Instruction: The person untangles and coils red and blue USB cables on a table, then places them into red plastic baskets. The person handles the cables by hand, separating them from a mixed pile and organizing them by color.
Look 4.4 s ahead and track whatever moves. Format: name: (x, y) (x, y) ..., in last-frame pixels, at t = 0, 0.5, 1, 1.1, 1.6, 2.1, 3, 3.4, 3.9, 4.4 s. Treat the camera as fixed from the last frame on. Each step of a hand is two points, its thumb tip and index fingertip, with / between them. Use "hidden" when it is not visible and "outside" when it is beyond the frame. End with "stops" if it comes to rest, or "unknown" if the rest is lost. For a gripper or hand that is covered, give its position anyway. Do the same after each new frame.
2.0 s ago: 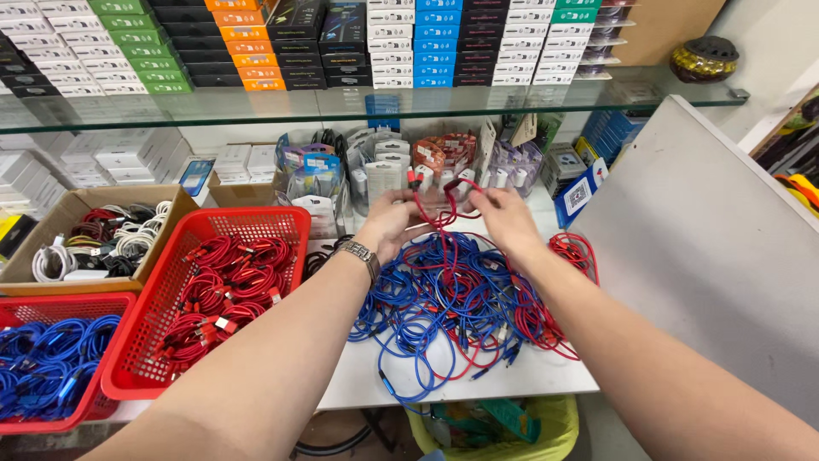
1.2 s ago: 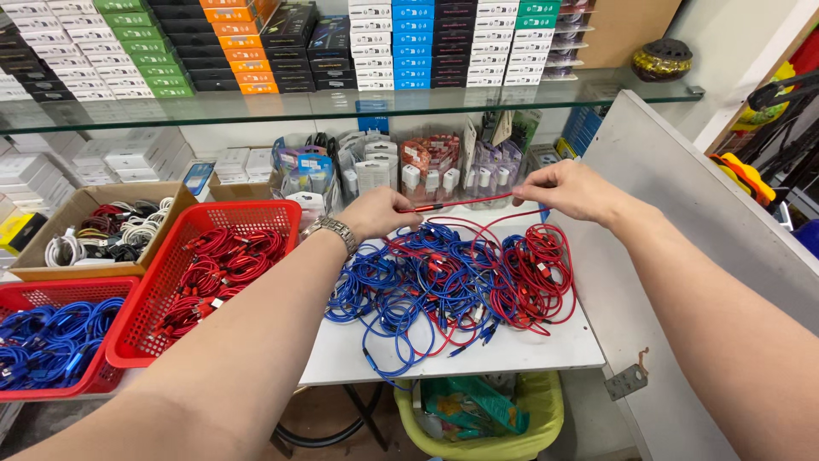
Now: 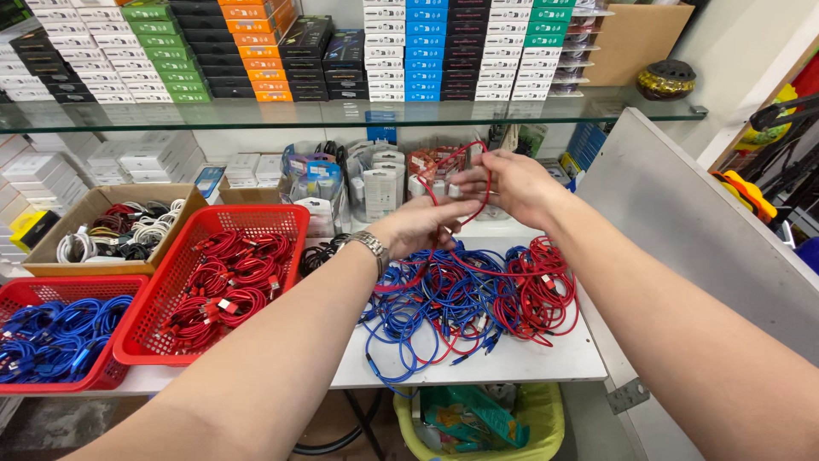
red USB cable: (471, 205) (391, 193) (465, 200) (462, 204) (494, 209) (444, 220) (471, 151) (377, 236) (452, 191) (458, 206)
left hand: (466, 211)/(468, 216) (360, 165)/(366, 167) (445, 204)/(450, 210) (461, 212)/(463, 220) (423, 192)/(430, 208) (425, 198)/(427, 214) (396, 165)/(418, 179) (390, 151)/(404, 157) (441, 176)/(457, 191) (428, 208)/(426, 224)
right hand: (490, 156)/(476, 165) (527, 254)/(524, 259) (579, 227)/(564, 220) (565, 205)/(530, 200) (540, 262)/(537, 243) (476, 188)/(465, 196) (514, 159)/(506, 169) (395, 259)/(386, 284) (488, 188)/(481, 195) (476, 203)/(465, 219)

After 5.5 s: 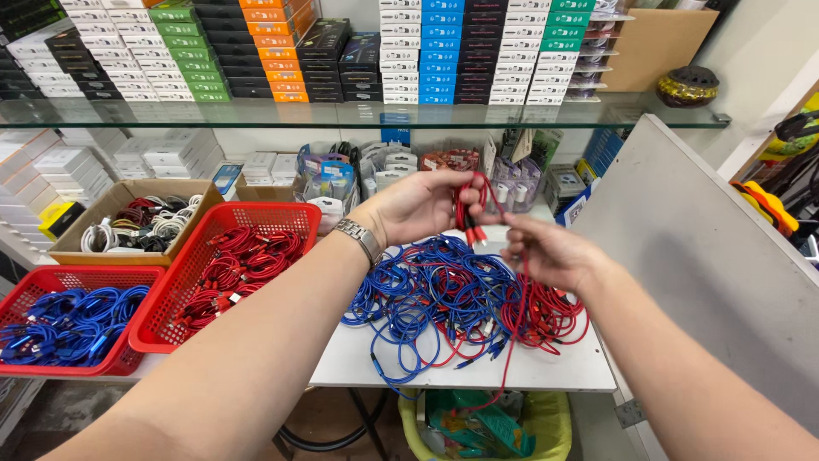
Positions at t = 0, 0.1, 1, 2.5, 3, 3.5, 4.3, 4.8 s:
red USB cable: (473, 205) (466, 195) (467, 208) (456, 232) (481, 227) (478, 227) (478, 205) (468, 215)
left hand: (471, 168)/(482, 183) (455, 155)/(472, 164) (461, 162)/(483, 191) (465, 193)/(471, 219) (482, 217)/(482, 213) (464, 229)/(454, 218) (466, 212)/(473, 218) (457, 219)/(462, 219)
right hand: (506, 214)/(491, 219) (481, 241)/(465, 250) (470, 254)/(455, 265) (473, 218)/(462, 205) (492, 206)/(484, 207) (505, 217)/(507, 207) (499, 213)/(484, 203) (500, 218)/(481, 216)

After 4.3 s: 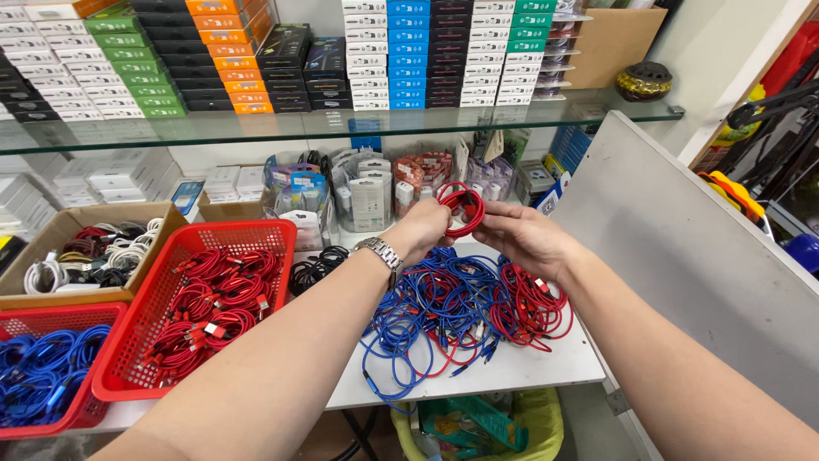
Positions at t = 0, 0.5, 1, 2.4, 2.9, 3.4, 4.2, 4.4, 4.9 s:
red USB cable: (461, 209) (453, 220) (415, 244) (159, 289) (183, 290) hidden hidden hidden hidden
blue USB cable: hidden hidden hidden hidden hidden hidden hidden (398, 284) (399, 254)
left hand: (449, 216)/(456, 222) (441, 224)/(446, 224) (397, 242)/(385, 238) (138, 302)/(131, 296) (172, 317)/(169, 310) (252, 259)/(245, 249) (389, 284)/(384, 286) (390, 291)/(383, 283) (401, 233)/(395, 230)
right hand: (484, 216)/(468, 206) (486, 222)/(467, 220) (455, 234)/(442, 243) (175, 275)/(184, 262) (195, 280)/(196, 265) (261, 255)/(266, 256) (446, 267)/(440, 267) (440, 275)/(434, 277) (429, 236)/(423, 253)

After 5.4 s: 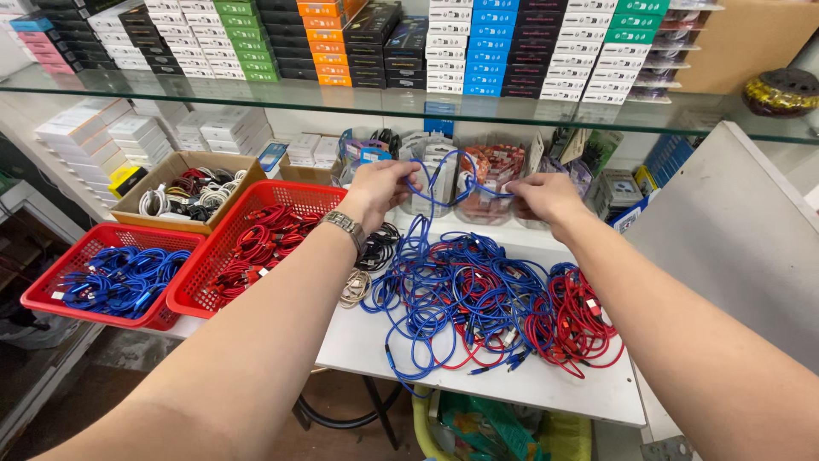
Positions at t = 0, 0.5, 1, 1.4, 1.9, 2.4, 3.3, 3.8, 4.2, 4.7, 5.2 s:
blue USB cable: (445, 182) (432, 222) (420, 221) (449, 232) (406, 231) (359, 246) (396, 262) (404, 243) (383, 234) (363, 248) (443, 237)
left hand: (413, 164)/(417, 170) (404, 169)/(413, 169) (341, 186)/(356, 177) (379, 187)/(397, 184) (376, 181)/(398, 186) (336, 205)/(353, 234) (398, 249)/(397, 228) (393, 205)/(400, 209) (371, 215)/(373, 211) (356, 206)/(360, 207) (384, 216)/(394, 219)
right hand: (509, 188)/(507, 190) (449, 245)/(434, 224) (479, 265)/(479, 253) (463, 236)/(448, 249) (427, 248)/(430, 223) (382, 230)/(382, 230) (437, 239)/(441, 233) (421, 243)/(414, 243) (408, 226)/(412, 228) (358, 273)/(359, 286) (519, 261)/(509, 261)

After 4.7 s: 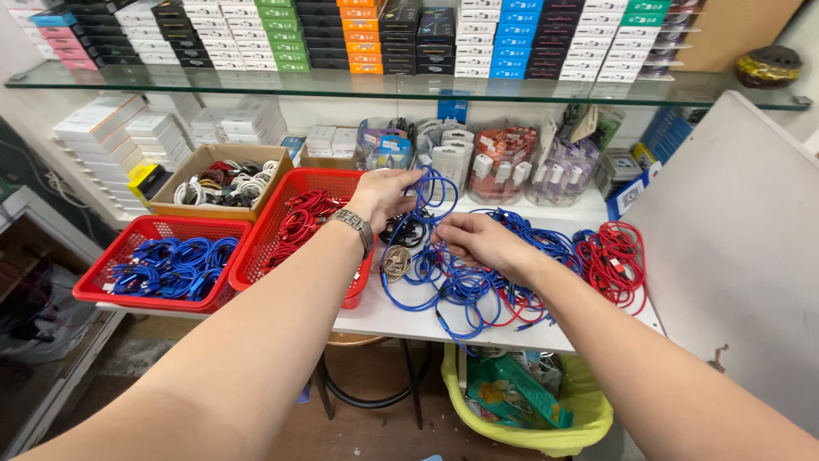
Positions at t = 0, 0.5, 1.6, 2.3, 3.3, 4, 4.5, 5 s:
blue USB cable: (433, 211) (507, 197) (501, 256) (507, 259) (520, 245) (559, 192) (511, 215) (490, 191)
left hand: (420, 175)/(419, 177) (450, 181)/(458, 185) (432, 167)/(443, 173) (453, 162)/(464, 167) (428, 154)/(436, 159) (496, 202)/(501, 215) (502, 204)/(499, 223) (468, 195)/(473, 218)
right hand: (438, 230)/(437, 244) (580, 212)/(567, 215) (580, 302)/(569, 314) (591, 385)/(587, 326) (603, 335)/(627, 377) (592, 191)/(579, 200) (524, 214)/(514, 220) (526, 183)/(522, 197)

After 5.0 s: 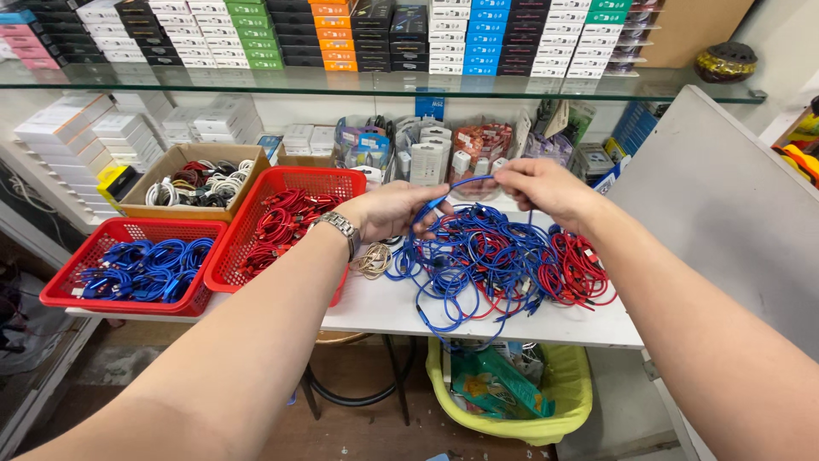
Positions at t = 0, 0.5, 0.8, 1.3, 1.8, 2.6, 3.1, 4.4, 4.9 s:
blue USB cable: (463, 183) (459, 160) (432, 181) (439, 184) (403, 172) (411, 149) (420, 193) (419, 159) (403, 218)
left hand: (442, 188)/(448, 210) (415, 150)/(430, 162) (414, 119)/(430, 121) (430, 193)/(440, 208) (382, 125)/(406, 123) (382, 107)/(403, 105) (422, 181)/(430, 205) (389, 125)/(405, 124) (421, 199)/(413, 228)
right hand: (498, 175)/(494, 189) (521, 177)/(515, 187) (449, 218)/(441, 231) (497, 136)/(489, 152) (411, 228)/(397, 244) (441, 196)/(423, 207) (459, 165)/(454, 181) (469, 206)/(449, 219) (476, 196)/(471, 207)

